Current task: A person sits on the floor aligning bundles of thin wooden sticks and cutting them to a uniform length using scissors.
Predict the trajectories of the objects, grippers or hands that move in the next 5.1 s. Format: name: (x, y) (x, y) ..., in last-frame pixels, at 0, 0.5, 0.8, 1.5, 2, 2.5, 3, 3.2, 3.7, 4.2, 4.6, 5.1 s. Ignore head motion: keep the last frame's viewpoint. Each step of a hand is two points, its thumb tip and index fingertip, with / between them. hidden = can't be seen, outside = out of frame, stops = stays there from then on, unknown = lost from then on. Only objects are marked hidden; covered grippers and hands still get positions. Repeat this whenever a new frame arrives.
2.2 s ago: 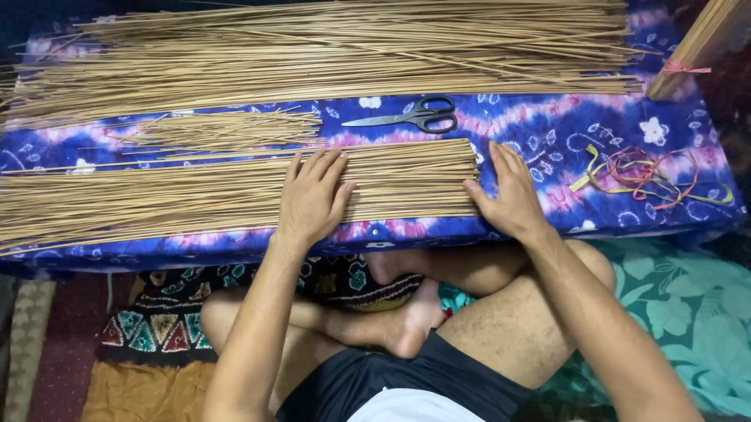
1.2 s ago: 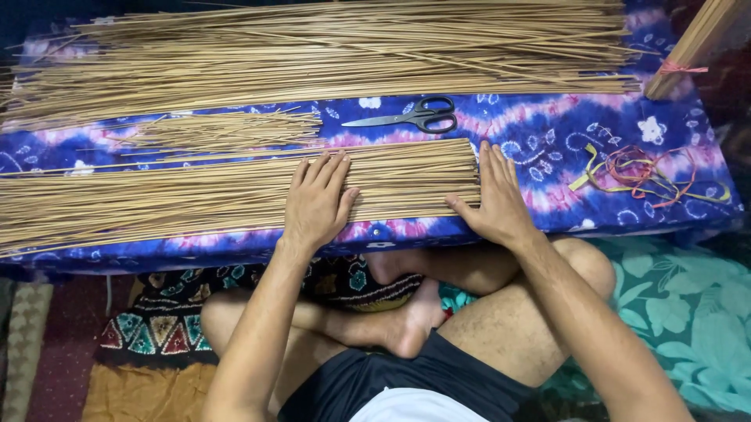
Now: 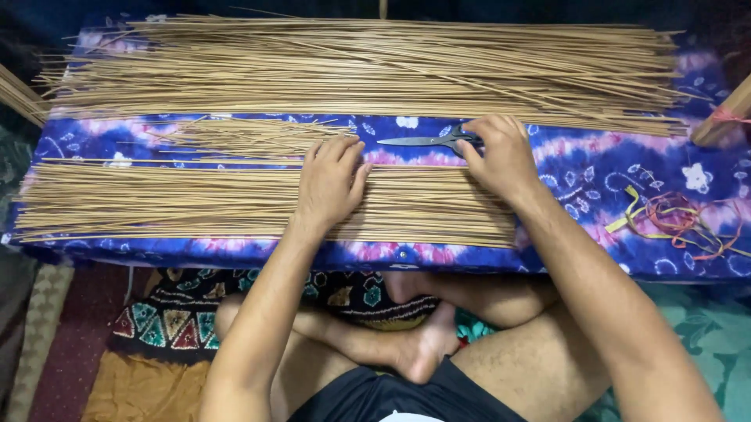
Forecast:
thin wooden stick: hidden hidden (414, 108) (431, 154) (419, 183) (383, 198) (299, 200) (286, 198) (270, 194) (261, 187) (259, 186) (268, 191)
left hand: (372, 166)/(364, 144) (358, 129)/(353, 117) (356, 130)/(352, 118) (389, 162)/(391, 142) (383, 181)/(385, 175) (346, 199)/(347, 201) (363, 199)/(364, 201) (352, 198)/(354, 199) (389, 195)/(388, 196) (386, 202)/(385, 196) (387, 195)/(387, 192) (387, 196)/(397, 199)
right hand: (461, 147)/(462, 131) (424, 104)/(427, 99) (426, 99)/(428, 100) (448, 158)/(440, 159) (441, 189)/(432, 188) (486, 211)/(481, 206) (481, 210)/(476, 205) (490, 207)/(485, 202) (496, 209)/(492, 204) (501, 210)/(497, 203) (500, 209)/(499, 201) (512, 184)/(522, 170)

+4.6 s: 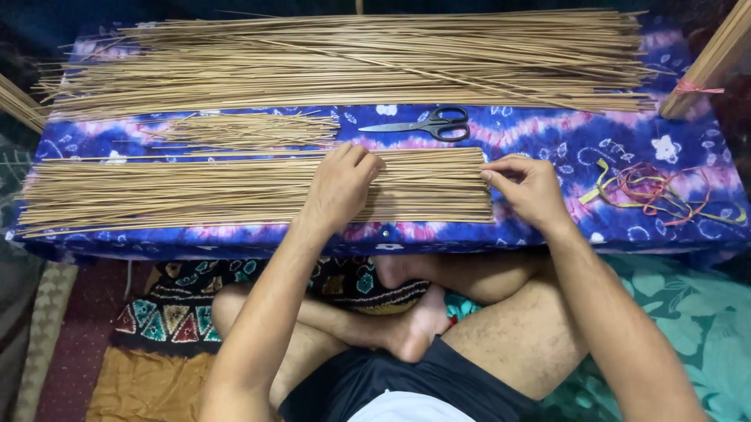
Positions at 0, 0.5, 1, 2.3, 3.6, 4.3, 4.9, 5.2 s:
thin wooden stick: (252, 166) (260, 170) (287, 169) (257, 211) (399, 187) (428, 186) (458, 210) (467, 206)
thin wooden stick: (258, 176) (266, 172) (288, 171) (289, 205) (531, 198) (548, 202) (569, 241) (560, 246)
left hand: (375, 171)/(375, 167) (374, 169)/(383, 170) (382, 162)/(392, 166) (395, 182)/(404, 192) (371, 183)/(365, 192) (352, 182)/(350, 185) (380, 191)/(375, 195) (339, 169)/(334, 154)
right hand: (484, 179)/(483, 170) (495, 155)/(504, 140) (493, 164)/(510, 141) (431, 192)/(426, 187) (457, 197)/(453, 193) (482, 195)/(473, 194) (444, 215)/(436, 209) (460, 209)/(451, 207)

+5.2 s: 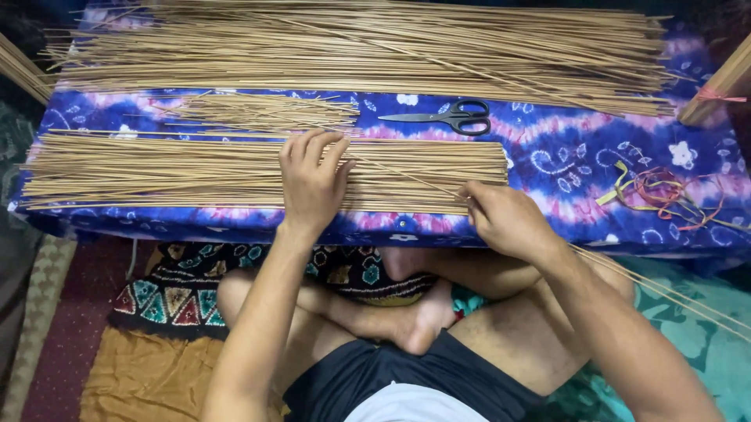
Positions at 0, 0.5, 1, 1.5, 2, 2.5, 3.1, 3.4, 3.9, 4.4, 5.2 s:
black-handled scissors: (444, 117) (444, 117) (444, 117) (438, 113) (443, 114) (403, 147) (381, 152) (385, 152) (397, 134) (444, 117) (442, 118)
thin wooden stick: (481, 203) (425, 200) (419, 221) (389, 211) (379, 204) (382, 205) (380, 205) (383, 207) (452, 285) (453, 285) (482, 222)
thin wooden stick: (575, 247) (515, 265) (490, 295) (465, 285) (459, 284) (455, 283) (453, 283) (453, 283) (454, 288) (455, 288) (494, 229)
left hand: (353, 158)/(349, 143) (352, 155)/(355, 144) (361, 164)/(353, 155) (355, 176)/(349, 167) (361, 178)/(355, 167) (361, 177)/(357, 169) (363, 182)/(363, 172) (364, 183)/(362, 171) (363, 181)/(360, 169) (362, 182)/(358, 172) (268, 139)/(258, 134)
right hand: (474, 205)/(464, 203) (450, 215)/(434, 215) (437, 236)/(425, 235) (469, 112)/(467, 105) (468, 127)/(475, 111) (414, 174)/(446, 154) (398, 173)/(423, 153) (400, 175)/(425, 155) (412, 153)/(435, 139) (472, 129)/(471, 115) (431, 192)/(422, 203)

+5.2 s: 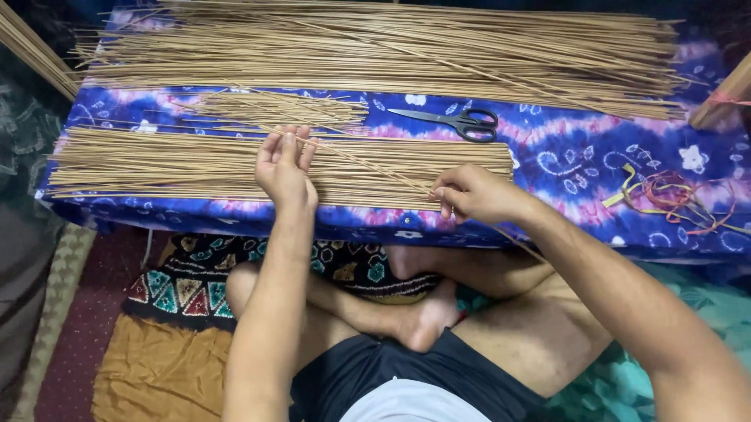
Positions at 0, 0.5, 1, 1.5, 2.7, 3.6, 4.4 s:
thin wooden stick: (493, 226) (532, 211) (487, 195) (427, 186) (311, 154) hidden hidden
thin wooden stick: (505, 233) (538, 218) (498, 200) (431, 189) (310, 158) hidden hidden
left hand: (285, 136)/(276, 132) (294, 141)/(235, 133) (411, 181)/(404, 183) (425, 187)/(420, 187) (400, 158)/(398, 157) (410, 181)/(405, 151) (415, 185)/(409, 154)
right hand: (443, 194)/(434, 205) (448, 187)/(446, 196) (450, 190)/(445, 193) (446, 193)/(446, 193) (531, 170)/(524, 160) (499, 195)/(531, 162) (503, 198)/(541, 161)

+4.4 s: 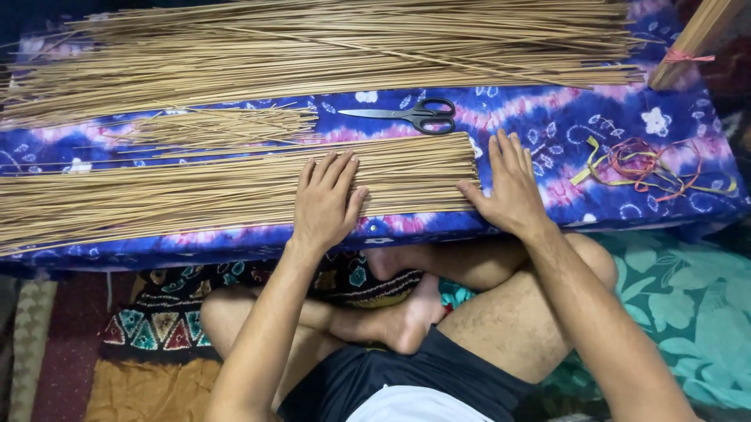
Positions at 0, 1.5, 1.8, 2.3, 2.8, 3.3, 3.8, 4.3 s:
right hand: (459, 187)/(492, 142) (451, 224)/(488, 167) (450, 223)/(488, 167) (452, 229)/(488, 176) (452, 236)/(493, 182) (467, 185)/(493, 146) (458, 171)/(482, 139) (459, 177)/(484, 135)

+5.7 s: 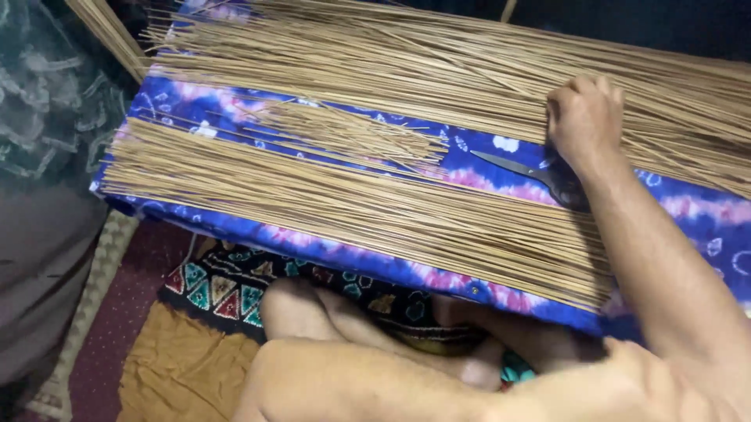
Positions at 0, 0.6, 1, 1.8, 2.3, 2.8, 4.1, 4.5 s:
thin wooden stick: hidden (587, 132) (519, 241) (419, 224) (357, 212) (352, 198) (352, 208) (356, 234)
right hand: (554, 104)/(555, 99) (591, 135)/(587, 131) (543, 250)/(543, 248) (547, 273)/(547, 267) (601, 273)/(602, 269) (626, 266)/(621, 257) (644, 263)/(649, 248) (648, 269)/(673, 253)

